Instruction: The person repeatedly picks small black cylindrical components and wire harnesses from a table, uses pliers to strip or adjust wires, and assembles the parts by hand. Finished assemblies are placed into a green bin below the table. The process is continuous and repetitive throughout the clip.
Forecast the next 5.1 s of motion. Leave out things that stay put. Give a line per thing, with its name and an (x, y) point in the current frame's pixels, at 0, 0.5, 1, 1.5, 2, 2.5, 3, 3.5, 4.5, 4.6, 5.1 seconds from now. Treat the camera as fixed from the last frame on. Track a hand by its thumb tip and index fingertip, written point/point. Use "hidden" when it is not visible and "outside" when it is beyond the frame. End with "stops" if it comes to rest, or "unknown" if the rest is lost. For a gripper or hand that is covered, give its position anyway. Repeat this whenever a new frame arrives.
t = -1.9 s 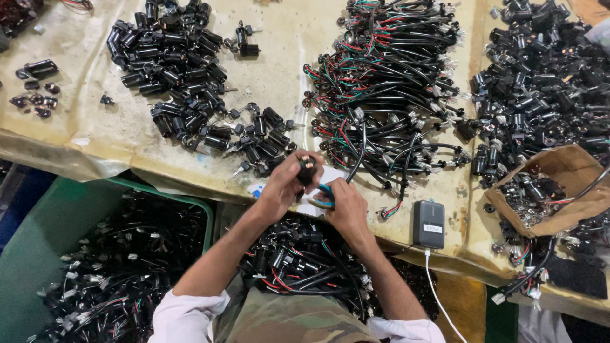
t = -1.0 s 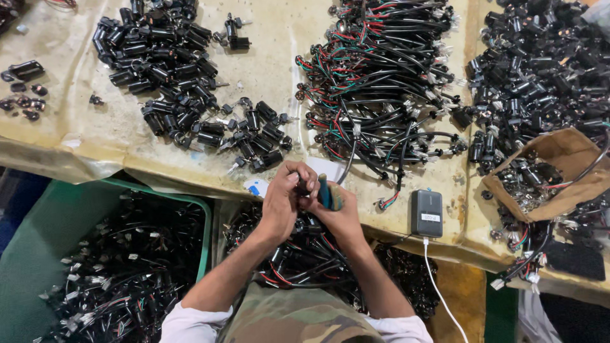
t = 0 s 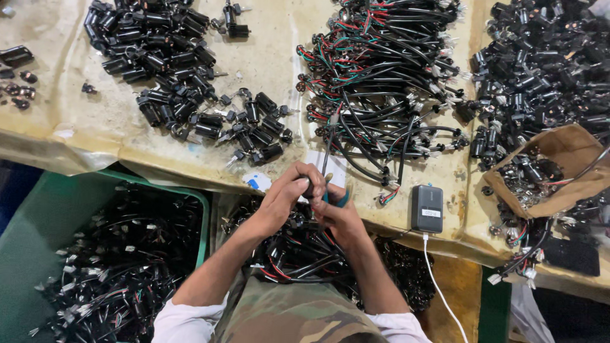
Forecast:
blue-handled pliers: (334, 195) (390, 206) (349, 232) (409, 238) (419, 241) (367, 176) (346, 101) (383, 89) (330, 176) (330, 178) (333, 180)
black cylindrical key switch: (307, 188) (308, 193) (313, 231) (331, 271) (335, 275) (270, 218) hidden hidden hidden hidden hidden
black wire harness: (327, 155) (351, 160) (323, 175) (352, 209) (355, 213) (315, 186) (314, 221) stops
black cylindrical key switch: hidden hidden hidden hidden hidden hidden hidden hidden (293, 126) (312, 145) (305, 186)
left hand: (303, 180)/(315, 183) (315, 209)/(326, 188) (320, 251)/(317, 241) (338, 279)/(338, 258) (344, 286)/(338, 269) (298, 218)/(301, 206) (294, 285)/(311, 254) (294, 283)/(312, 250) (306, 138)/(301, 116) (312, 149)/(314, 130) (309, 176)/(317, 184)
right hand: (317, 201)/(319, 195) (358, 205)/(362, 203) (330, 238)/(324, 230) (447, 254)/(393, 249) (447, 257)/(401, 263) (349, 174)/(364, 171) (341, 108)/(355, 107) (363, 87)/(365, 86) (339, 190)/(332, 167) (337, 186)/(331, 167) (338, 190)/(337, 171)

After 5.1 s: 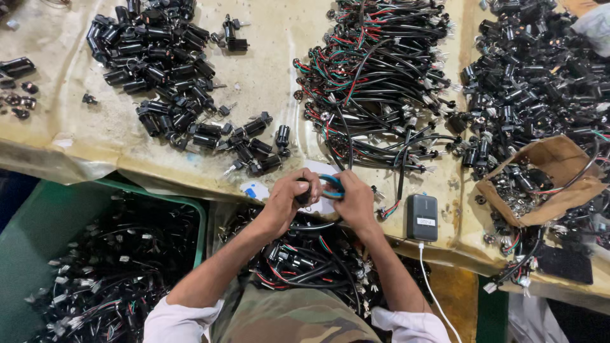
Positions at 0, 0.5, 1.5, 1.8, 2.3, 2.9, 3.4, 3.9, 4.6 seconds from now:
blue-handled pliers: (331, 187) (339, 240) (381, 188) (387, 152) (428, 161) (330, 162) (320, 195) (324, 191) (339, 250)
black cylindrical key switch: (303, 191) (312, 242) (302, 260) hidden hidden hidden hidden hidden hidden
black wire harness: (349, 151) (334, 244) (335, 235) (328, 223) hidden hidden hidden hidden hidden
black cylindrical key switch: (282, 136) (282, 136) (282, 136) (282, 136) (282, 136) (285, 137) (303, 170) (296, 197) (305, 254)
black wire harness: (402, 167) (402, 167) (402, 167) (421, 136) (412, 148) (357, 154) (367, 157) (371, 154) (356, 181)
left hand: (307, 181)/(314, 190) (322, 257)/(318, 244) (318, 271)/(325, 260) (308, 280)/(326, 250) (317, 269)/(335, 264) (298, 145)/(290, 134) (309, 180)/(305, 155) (279, 182)/(309, 187) (321, 273)/(318, 258)
right hand: (336, 196)/(334, 178) (328, 249)/(327, 235) (367, 185)/(371, 186) (373, 152)/(385, 147) (405, 152)/(412, 158) (323, 168)/(337, 159) (324, 205)/(330, 188) (320, 197)/(326, 185) (320, 262)/(327, 246)

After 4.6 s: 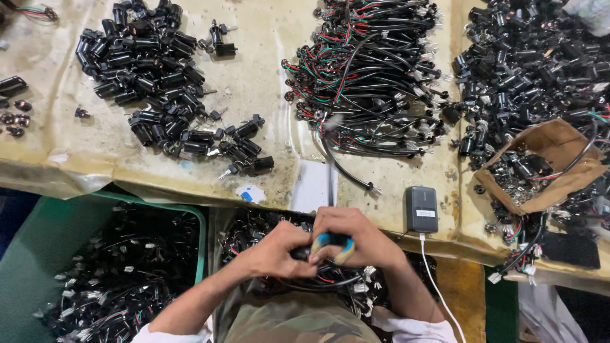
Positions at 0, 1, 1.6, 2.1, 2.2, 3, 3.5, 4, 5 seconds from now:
blue-handled pliers: (333, 247) (403, 190) (394, 148) (310, 195) (312, 191) (320, 200) (384, 204) (327, 219) (346, 131)
black cylindrical key switch: (301, 252) (289, 263) hidden hidden hidden hidden hidden hidden hidden
black wire harness: (331, 176) (343, 242) hidden hidden hidden hidden hidden hidden hidden
black cylindrical key switch: hidden hidden (231, 146) (276, 160) (296, 174) (298, 191) (303, 214) (296, 229) hidden
black wire harness: hidden hidden (384, 140) (369, 172) (371, 168) (364, 166) (366, 165) (300, 183) (315, 246)
left hand: (318, 271)/(315, 256) (305, 281)/(319, 279) (253, 134)/(240, 115) (289, 169)/(280, 148) (303, 184)/(298, 165) (308, 205)/(307, 192) (317, 230)/(320, 213) (309, 236)/(306, 222) (283, 287)/(314, 265)
right hand: (314, 259)/(321, 244) (371, 181)/(381, 177) (380, 131)/(379, 131) (319, 207)/(315, 182) (319, 204)/(317, 180) (319, 203)/(320, 189) (350, 196)/(356, 191) (302, 219)/(313, 212) (346, 136)/(357, 129)

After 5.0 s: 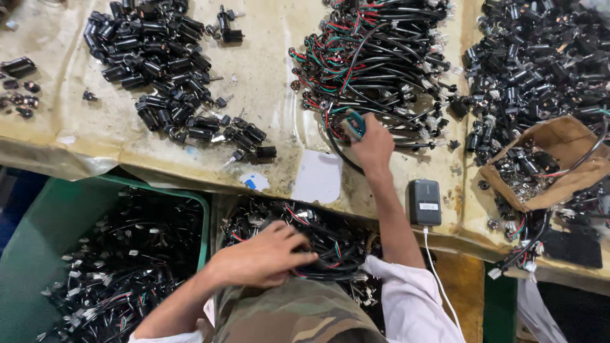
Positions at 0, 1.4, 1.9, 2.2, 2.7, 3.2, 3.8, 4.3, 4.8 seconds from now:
blue-handled pliers: (354, 126) (337, 188) (359, 199) (355, 223) (383, 231) (380, 204) (370, 141) (364, 143) (359, 146)
black cylindrical key switch: (265, 152) (309, 202) (306, 196) (308, 223) (306, 234) (321, 260) hidden hidden hidden
black wire harness: (367, 129) (358, 145) (328, 159) (340, 187) (312, 180) (315, 194) (323, 238) hidden hidden
left hand: (286, 278)/(317, 257) (317, 225)/(323, 200) (318, 212)/(320, 195) (322, 242)/(323, 226) (319, 238)/(313, 233) (332, 265)/(322, 258) (285, 286)/(311, 265) (290, 292)/(317, 261) (294, 292)/(318, 259)
right hand: (353, 131)/(365, 124) (321, 193)/(330, 187) (330, 202)/(339, 196) (335, 224)/(335, 212) (384, 207)/(360, 226) (391, 207)/(366, 230) (345, 140)/(357, 137) (364, 154)/(363, 139) (358, 147)/(354, 135)

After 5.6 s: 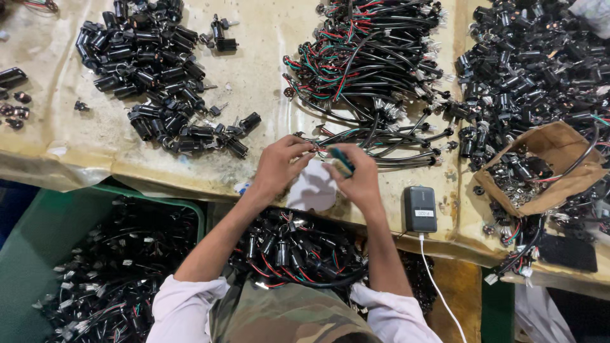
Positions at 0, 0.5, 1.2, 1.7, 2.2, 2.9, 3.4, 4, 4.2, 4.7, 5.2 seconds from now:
blue-handled pliers: (339, 162) (334, 150) (306, 184) (303, 193) (317, 195) (388, 210) (344, 224) (333, 221) (404, 254) (406, 213) (312, 192)
black cylindrical key switch: (249, 123) (249, 123) (262, 124) (317, 153) (303, 177) (309, 211) (297, 236) (298, 230) (324, 266) (304, 256) hidden
black wire harness: hidden hidden (342, 141) (340, 145) (345, 145) (348, 179) (317, 182) (321, 186) (348, 203) (334, 226) hidden
left hand: (311, 156)/(312, 146) (304, 145)/(303, 141) (264, 133)/(260, 118) (323, 163)/(322, 136) (318, 188)/(313, 162) (317, 226)/(321, 204) (310, 244)/(309, 226) (310, 233)/(309, 218) (329, 271)/(328, 255) (314, 274)/(324, 260) (239, 162)/(246, 135)
right hand: (325, 161)/(333, 147) (328, 146)/(335, 141) (308, 194)/(311, 178) (303, 202)/(304, 182) (312, 199)/(316, 166) (343, 211)/(351, 208) (306, 228)/(318, 219) (312, 220)/(320, 217) (396, 260)/(379, 254) (376, 223)/(375, 220) (313, 187)/(312, 177)

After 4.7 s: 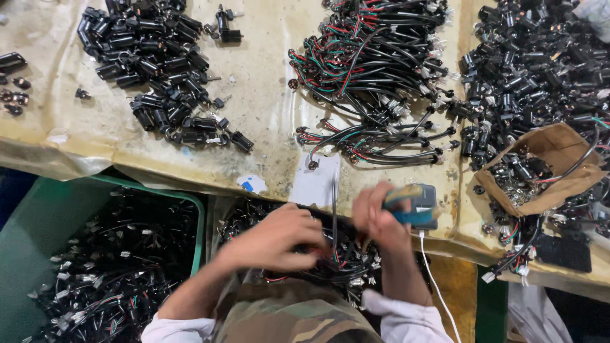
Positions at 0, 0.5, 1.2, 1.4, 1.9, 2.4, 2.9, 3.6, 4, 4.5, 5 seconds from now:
blue-handled pliers: (407, 207) (312, 186) (312, 163) (318, 170) (378, 213) (387, 195) (349, 227) (386, 239) (347, 173) (384, 134) (323, 182)
black cylindrical key switch: (242, 142) (233, 137) (289, 182) (283, 190) (303, 211) (295, 201) (310, 234) (320, 269) (263, 296) hidden hidden
black wire harness: (335, 138) (337, 142) (344, 141) (347, 143) (351, 177) (357, 171) (323, 180) (314, 205) (329, 290) hidden hidden
black wire harness: hidden hidden hidden hidden (290, 184) (290, 184) (290, 184) (290, 184) (290, 184) (339, 161) (363, 151)
bunch of black key switches: hidden hidden hidden hidden hidden hidden (163, 105) (163, 105) (163, 105) (169, 94) (241, 106)
left hand: (313, 267)/(323, 253) (239, 155)/(247, 127) (278, 176)/(301, 177) (288, 183)/(299, 190) (317, 220)/(321, 208) (320, 215)/(313, 196) (321, 253)/(316, 239) (335, 283)/(324, 268) (273, 317)/(296, 304) (186, 80)/(149, 49) (216, 7)/outside
right hand: (377, 216)/(375, 214) (313, 181)/(312, 171) (311, 174)/(316, 157) (314, 176)/(317, 162) (345, 214)/(349, 205) (347, 193)/(360, 186) (330, 235)/(335, 224) (394, 247)/(363, 253) (316, 177)/(330, 177) (364, 128)/(369, 117) (323, 181)/(324, 170)

